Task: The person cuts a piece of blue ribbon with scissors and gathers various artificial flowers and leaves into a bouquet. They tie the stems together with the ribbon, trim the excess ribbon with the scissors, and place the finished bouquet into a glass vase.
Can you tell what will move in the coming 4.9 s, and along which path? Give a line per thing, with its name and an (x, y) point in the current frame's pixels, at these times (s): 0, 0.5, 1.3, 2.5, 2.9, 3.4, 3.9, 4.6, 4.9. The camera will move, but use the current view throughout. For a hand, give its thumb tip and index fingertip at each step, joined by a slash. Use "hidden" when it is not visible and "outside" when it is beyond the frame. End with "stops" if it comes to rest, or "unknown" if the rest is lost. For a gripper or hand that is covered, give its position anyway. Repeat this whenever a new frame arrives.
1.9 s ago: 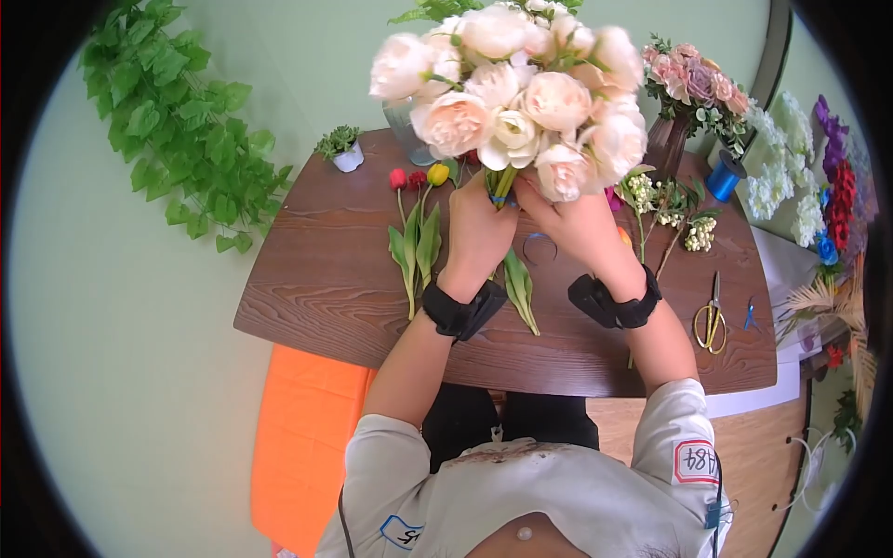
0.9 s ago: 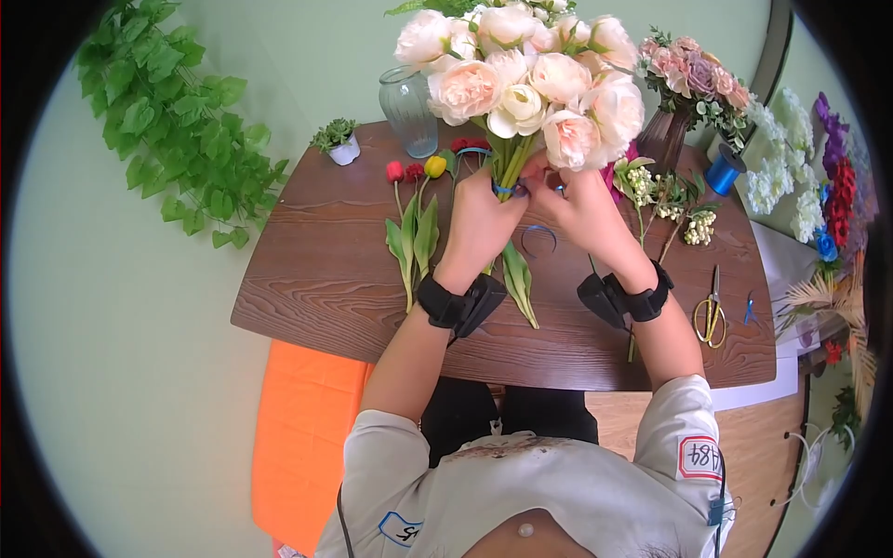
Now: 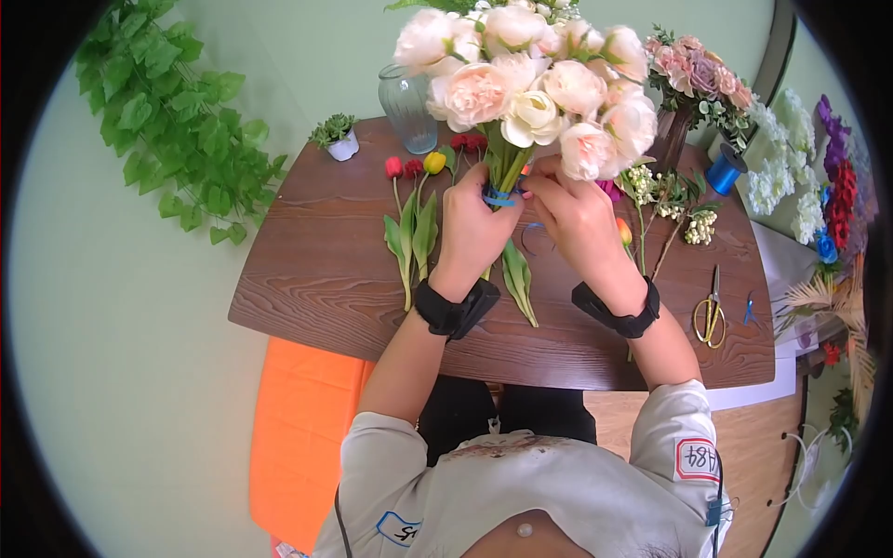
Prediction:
pale pink peony bouquet: (527, 92) (498, 91) (488, 88) (513, 94) (515, 97) (520, 99) (512, 89) (536, 93) (553, 107)
blue ribbon tie: (502, 197) (503, 197) (501, 195) (515, 201) (516, 202) (523, 200) (537, 179) (520, 197) (526, 199)
left hand: (518, 194)/(508, 179) (515, 194)/(514, 178) (515, 199)/(513, 178) (528, 199)/(530, 209) (535, 193)/(536, 202) (540, 182)/(540, 202) (536, 173)/(538, 183) (528, 192)/(529, 183) (533, 190)/(529, 181)
right hand: (539, 198)/(533, 185) (537, 211)/(528, 183) (530, 188)/(528, 171) (545, 201)/(543, 187) (573, 163)/(559, 153) (575, 157)/(556, 146) (599, 140)/(577, 135) (538, 207)/(542, 193) (542, 202)/(547, 193)

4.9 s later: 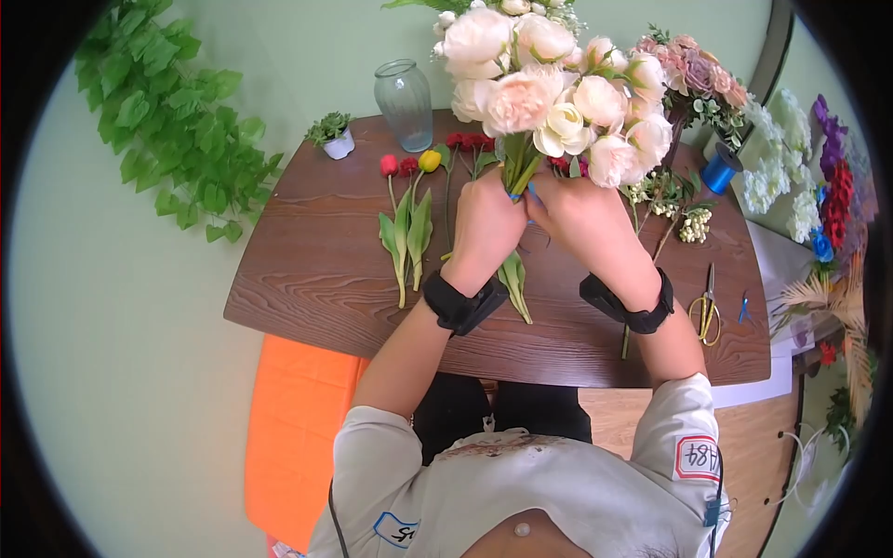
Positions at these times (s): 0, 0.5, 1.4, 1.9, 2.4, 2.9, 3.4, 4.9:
pale pink peony bouquet: (547, 105) (504, 94) (499, 103) (507, 99) (499, 102) (518, 91) (560, 93) (517, 94)
blue ribbon tie: (519, 195) (510, 188) (522, 188) (530, 189) (532, 182) (568, 180) (573, 194) (530, 192)
gold-handled scissors: (707, 310) (707, 310) (707, 310) (707, 310) (707, 310) (707, 310) (707, 310) (589, 269)
left hand: (527, 186)/(522, 178) (532, 182)/(523, 182) (514, 168)/(518, 201) (520, 171)/(524, 201) (523, 168)/(519, 197) (544, 175)/(542, 185) (572, 185)/(559, 202) (543, 177)/(537, 210)
right hand: (535, 198)/(541, 189) (525, 187)/(530, 170) (547, 185)/(539, 173) (528, 205)/(530, 170) (547, 192)/(549, 195) (660, 207)/(652, 195) (710, 312)/(718, 314) (598, 252)/(560, 277)

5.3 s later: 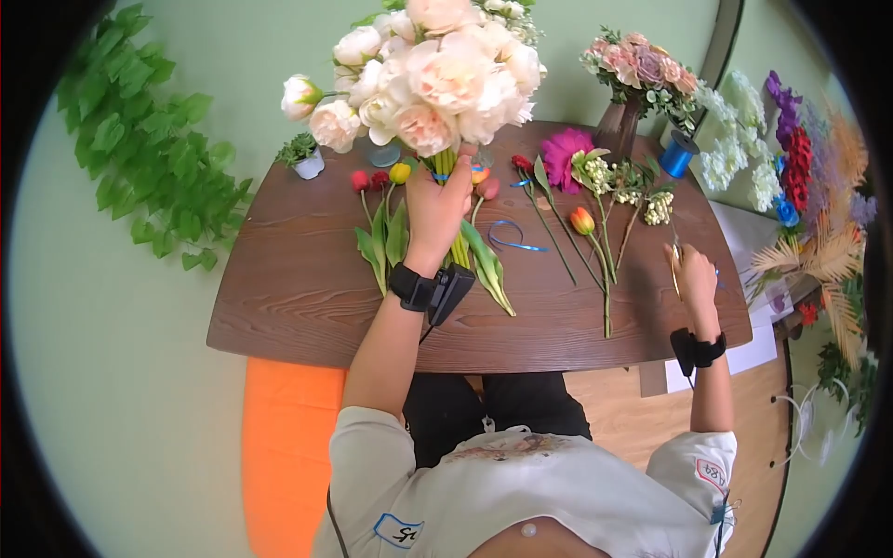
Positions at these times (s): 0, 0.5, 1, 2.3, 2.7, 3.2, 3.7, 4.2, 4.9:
pale pink peony bouquet: (426, 86) (357, 97) (293, 15) (306, 13) (297, 11) (298, 9) (341, 43) (346, 73) (352, 69)
blue ribbon tie: (442, 177) hidden hidden hidden (344, 26) hidden hidden hidden hidden
left hand: (465, 158)/(473, 166) (402, 124)/(412, 127) (325, 25)/(336, 17) (342, 18)/(348, 21) (336, 17)/(342, 22) (338, 21)/(342, 27) (361, 66)/(362, 62) (349, 85)/(351, 80) (374, 87)/(370, 70)
right hand: (667, 249)/(681, 260) (666, 267)/(680, 264) (670, 263)/(675, 267) (336, 72)/(352, 51) (340, 70)/(352, 60) (339, 71)/(351, 65) (354, 92)/(362, 77) (358, 86)/(361, 75) (370, 104)/(370, 84)

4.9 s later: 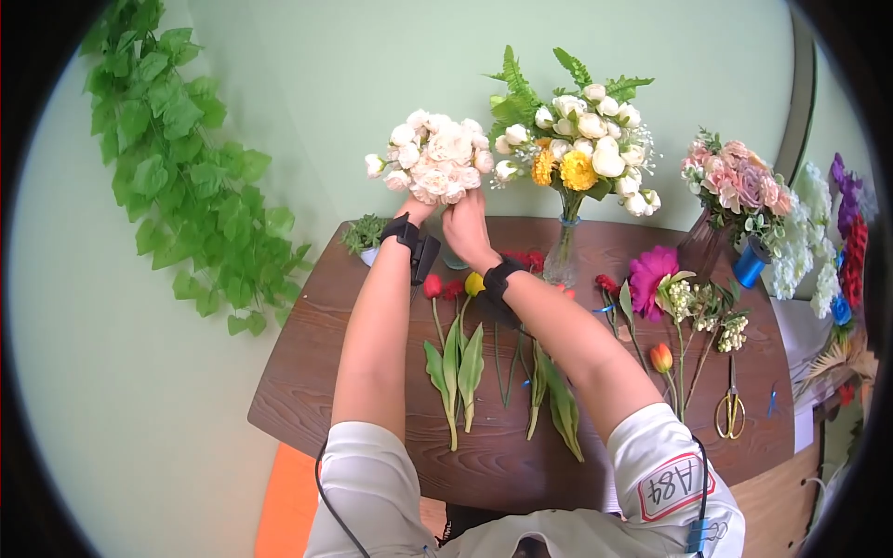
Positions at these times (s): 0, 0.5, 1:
left hand: (457, 183)/(451, 159) (429, 175)/(423, 163) (433, 173)/(433, 165)
right hand: (452, 207)/(453, 182) (442, 218)/(447, 182) (431, 218)/(441, 186)

